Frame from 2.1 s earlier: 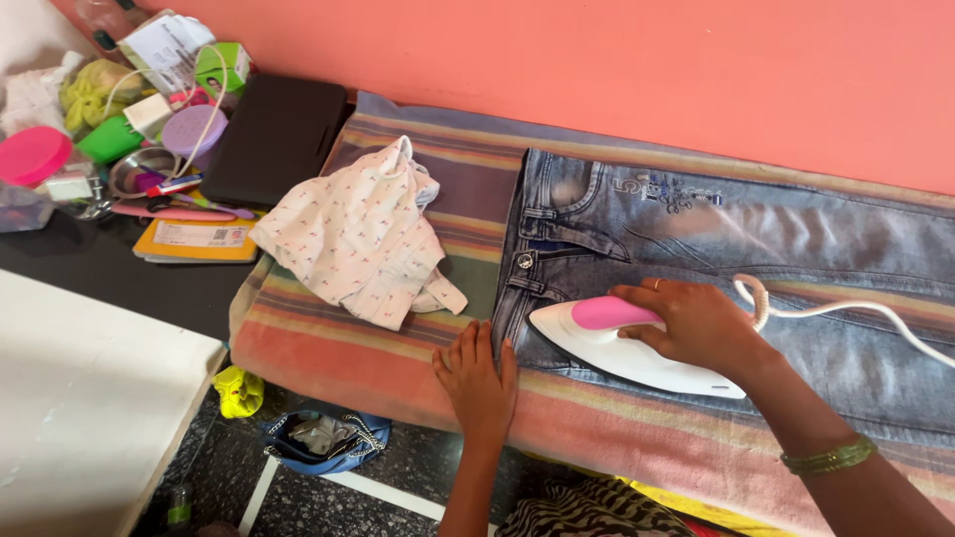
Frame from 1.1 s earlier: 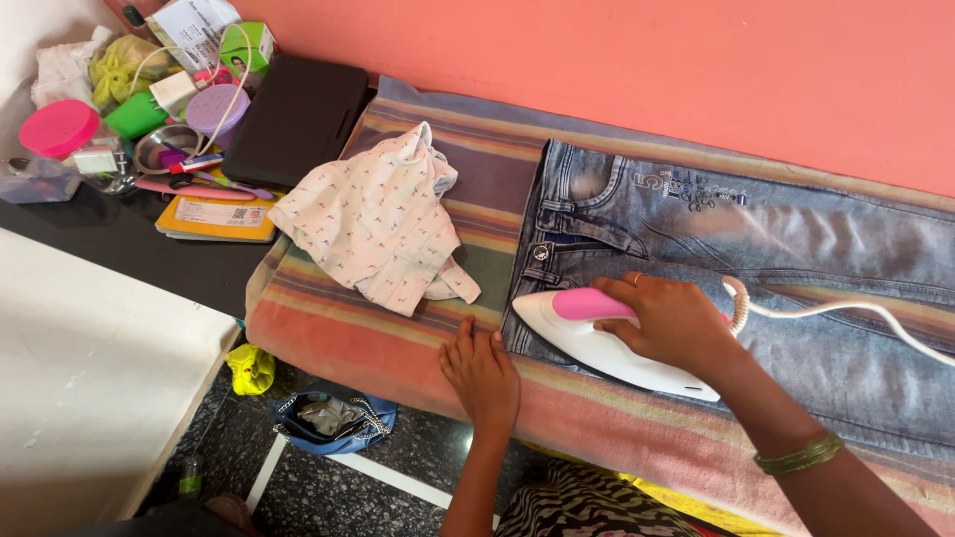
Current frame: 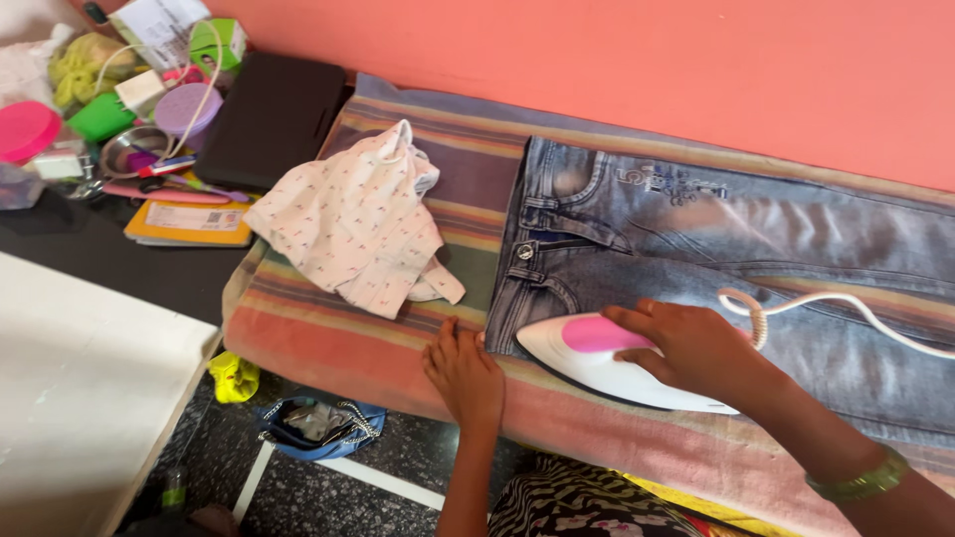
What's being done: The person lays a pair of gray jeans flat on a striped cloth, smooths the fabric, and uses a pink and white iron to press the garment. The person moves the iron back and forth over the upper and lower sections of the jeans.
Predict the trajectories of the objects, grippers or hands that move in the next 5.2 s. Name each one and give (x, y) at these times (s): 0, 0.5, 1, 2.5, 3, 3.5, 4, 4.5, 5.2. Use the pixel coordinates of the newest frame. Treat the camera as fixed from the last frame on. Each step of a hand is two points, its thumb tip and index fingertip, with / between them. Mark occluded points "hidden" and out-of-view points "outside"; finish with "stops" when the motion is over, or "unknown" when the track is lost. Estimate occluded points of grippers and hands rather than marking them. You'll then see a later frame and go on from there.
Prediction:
pink and white iron: (630, 358) (710, 371) (690, 340) (674, 334) (748, 368) (683, 335) (798, 374) (782, 364) (863, 383)
left hand: (480, 336)/(471, 333) (478, 334)/(469, 336) (580, 334)/(566, 296) (563, 333)/(552, 304) (564, 334)/(552, 303) (569, 338)/(550, 301) (571, 339)/(552, 300) (635, 320)/(643, 286) (634, 320)/(633, 284)
right hand: (618, 358)/(604, 309) (704, 372)/(688, 320) (674, 320)/(686, 275) (655, 323)/(661, 278) (740, 366)/(721, 317) (667, 328)/(665, 284) (787, 371)/(772, 321) (772, 362)/(763, 316) (852, 389)/(845, 341)

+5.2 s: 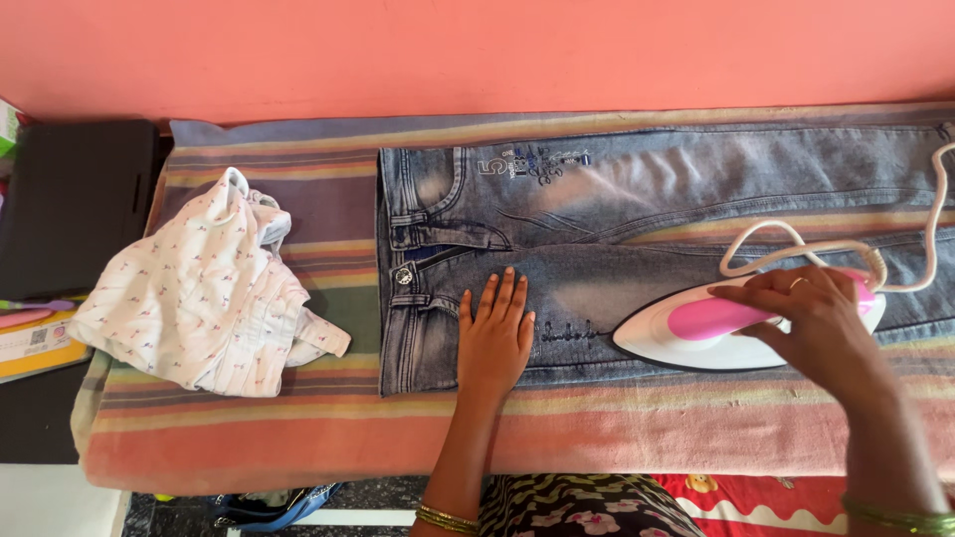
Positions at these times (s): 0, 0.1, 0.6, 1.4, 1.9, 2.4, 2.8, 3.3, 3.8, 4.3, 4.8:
pink and white iron: (739, 325) (722, 326) (676, 323) (677, 293) (630, 256) (604, 236) (583, 204) (547, 208) (531, 200) (514, 188) (493, 190)
left hand: (530, 314)/(521, 278) (528, 313)/(520, 278) (514, 312)/(517, 276) (512, 314)/(515, 276) (512, 314)/(513, 278) (513, 307)/(512, 278) (510, 304)/(510, 274) (514, 293)/(479, 253) stops
right hand: (732, 333)/(716, 289) (711, 335)/(693, 292) (658, 340)/(653, 295) (662, 285)/(688, 251) (600, 233)/(629, 205) (567, 213)/(588, 182) (552, 174)/(578, 150) (516, 198)/(525, 163) (501, 192)/(508, 156) (482, 174)/(496, 142) (454, 179)/(467, 145)

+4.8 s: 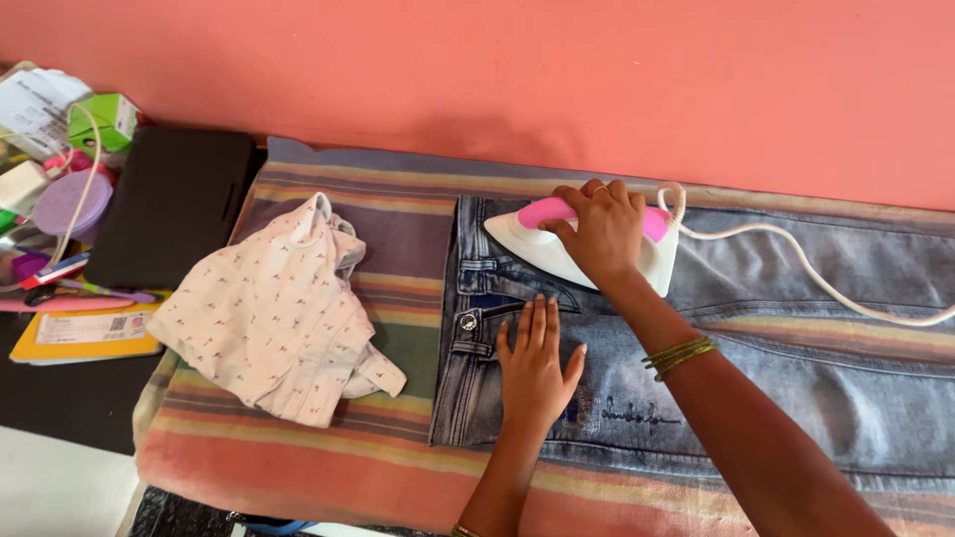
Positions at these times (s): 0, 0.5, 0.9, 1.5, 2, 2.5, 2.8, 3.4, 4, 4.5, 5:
pink and white iron: (579, 242) (558, 237) (548, 241) (555, 238) (572, 237) (693, 262) (713, 260) (680, 241) (737, 260) (777, 258) (761, 267)
left hand: (582, 345)/(549, 300) (579, 344)/(546, 300) (577, 344)/(544, 301) (578, 343)/(543, 299) (578, 343)/(545, 301) (575, 344)/(542, 301) (575, 339)/(542, 298) (565, 286)/(549, 252) (562, 284)/(548, 251) (567, 282)/(548, 249) (578, 266)/(561, 237)
right hand: (541, 225)/(560, 194) (521, 225)/(537, 192) (518, 235)/(527, 200) (521, 209)/(543, 184) (537, 226)/(550, 192) (664, 256)/(667, 220) (686, 254)/(687, 220) (646, 225)/(659, 194) (712, 254)/(706, 222) (755, 257)/(745, 223) (737, 267)/(727, 234)

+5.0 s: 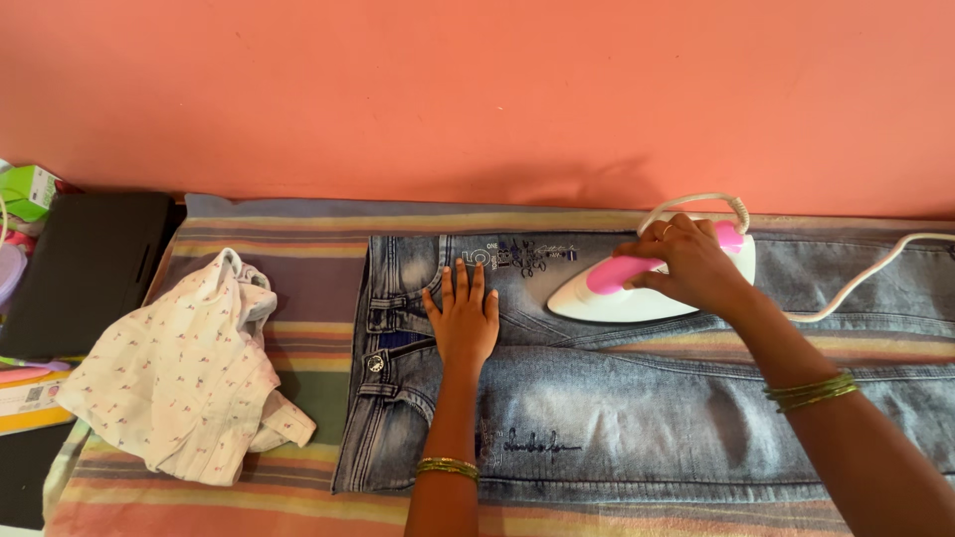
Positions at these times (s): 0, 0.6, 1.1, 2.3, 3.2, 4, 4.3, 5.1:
pink and white iron: (649, 283) (635, 277) (618, 272) (590, 256) (691, 268) (703, 290) (693, 349) (690, 375)
left hand: (493, 291)/(477, 264) (488, 289)/(474, 262) (485, 288)/(474, 260) (479, 288)/(470, 261) (475, 291)/(469, 262) (550, 288)/(526, 260) (570, 297)/(554, 265) (589, 327)/(576, 292)
right hand: (627, 285)/(618, 253) (608, 275)/(604, 244) (588, 266)/(590, 234) (555, 244)/(563, 215) (671, 268)/(663, 237) (685, 262)/(700, 228) (675, 308)/(700, 281) (701, 383)/(701, 327)

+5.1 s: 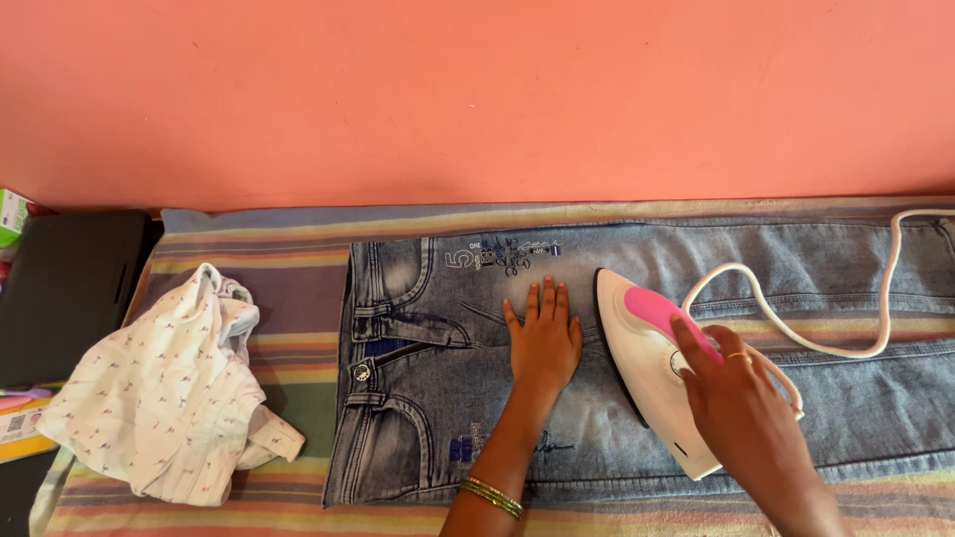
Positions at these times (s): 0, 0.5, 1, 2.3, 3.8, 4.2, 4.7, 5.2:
pink and white iron: (671, 362) (649, 315) (663, 332) (767, 361) (843, 384) (845, 374) (798, 320) (803, 355)
left hand: (573, 319)/(559, 285) (570, 315)/(559, 281) (570, 310)/(559, 275) (635, 329)/(632, 290) (631, 326)/(631, 289) (630, 325)/(628, 288) (629, 325)/(627, 288) (632, 324)/(636, 292)
right hand: (683, 369)/(680, 314) (666, 311)/(658, 258) (687, 323)/(667, 273) (790, 352)/(774, 303) (877, 373)/(861, 324) (881, 365)/(873, 315) (830, 302)/(820, 261) (822, 344)/(816, 293)

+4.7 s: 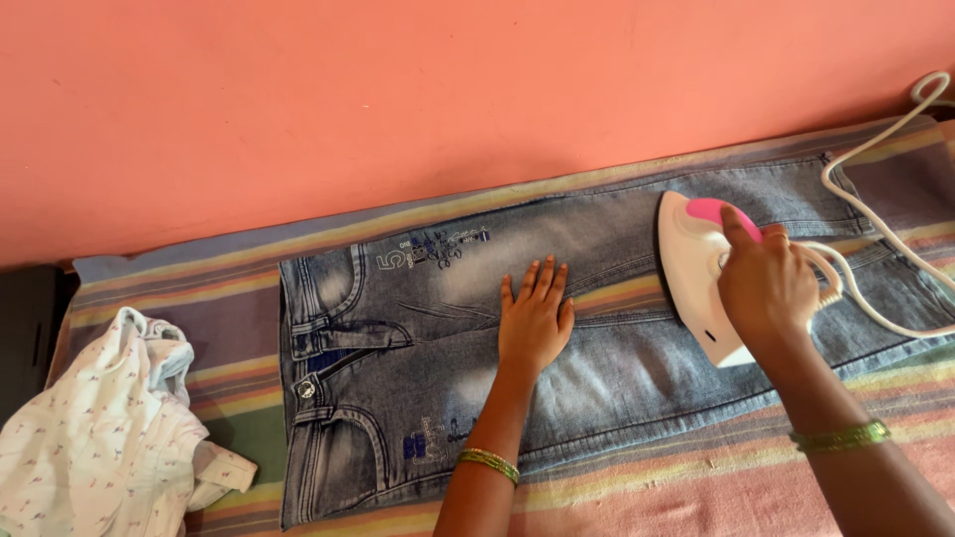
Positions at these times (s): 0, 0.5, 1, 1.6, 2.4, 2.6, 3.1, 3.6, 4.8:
pink and white iron: (716, 272) (723, 304) (723, 335) (681, 256) (802, 337) (820, 318) (801, 246) (820, 252) (828, 215)
left hand: (568, 300)/(562, 265) (570, 299)/(571, 267) (612, 296)/(594, 260) (621, 292)/(612, 258) (626, 295)/(617, 258) (625, 294)/(615, 257) (671, 292)/(633, 249) (706, 315)/(687, 262) (704, 310)/(685, 258)
right hand: (741, 249)/(728, 212) (738, 290)/(726, 243) (747, 320)/(731, 278) (698, 241)/(685, 196) (828, 314)/(817, 285) (850, 297)/(836, 259) (833, 220)/(824, 182) (844, 234)/(834, 192) (858, 197)/(860, 149)

